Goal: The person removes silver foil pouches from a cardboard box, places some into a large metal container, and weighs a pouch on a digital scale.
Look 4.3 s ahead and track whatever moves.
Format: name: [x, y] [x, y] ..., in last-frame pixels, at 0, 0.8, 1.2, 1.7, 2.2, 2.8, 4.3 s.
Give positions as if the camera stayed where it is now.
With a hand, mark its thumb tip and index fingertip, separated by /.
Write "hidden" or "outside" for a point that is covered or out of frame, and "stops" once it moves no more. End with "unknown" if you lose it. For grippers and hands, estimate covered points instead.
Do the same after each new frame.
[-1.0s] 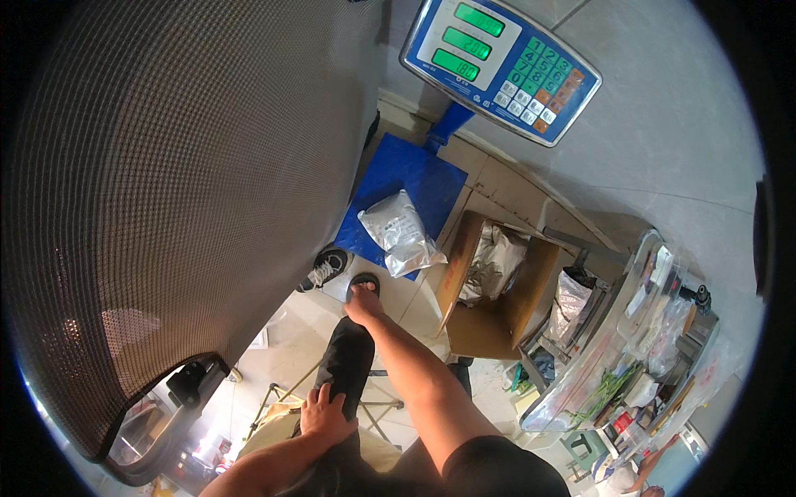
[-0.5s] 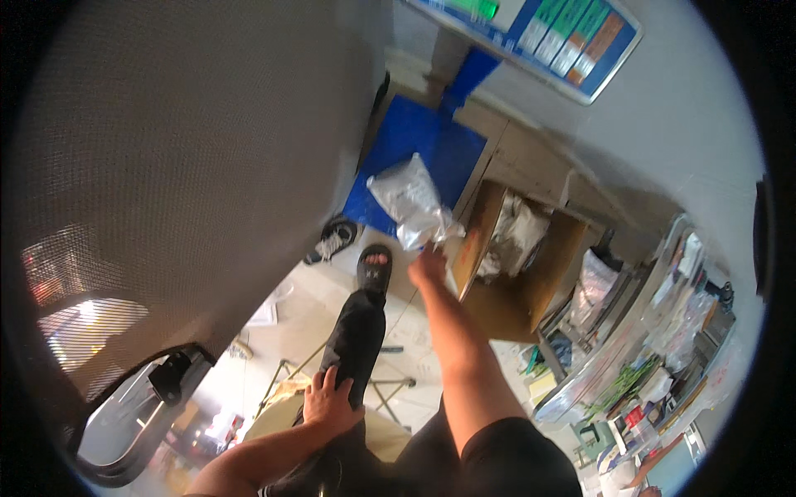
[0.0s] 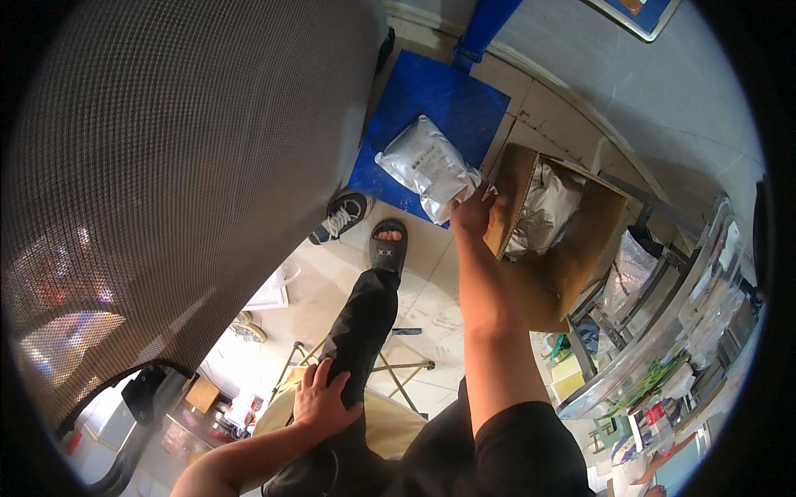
silver foil pouch: [429, 168] [426, 147] [426, 147] [426, 147] [422, 146] [468, 440] outside
left hand: [359, 406]/[346, 374] [364, 405]/[350, 373] [373, 406]/[359, 375] [375, 405]/[362, 374] [361, 402]/[347, 370] [366, 380]/[359, 340] outside
right hand: [457, 200]/[489, 181] [411, 254]/[425, 242] [417, 304]/[426, 300] [435, 221]/[445, 208] [442, 177]/[457, 181] [441, 439]/[453, 433] outside

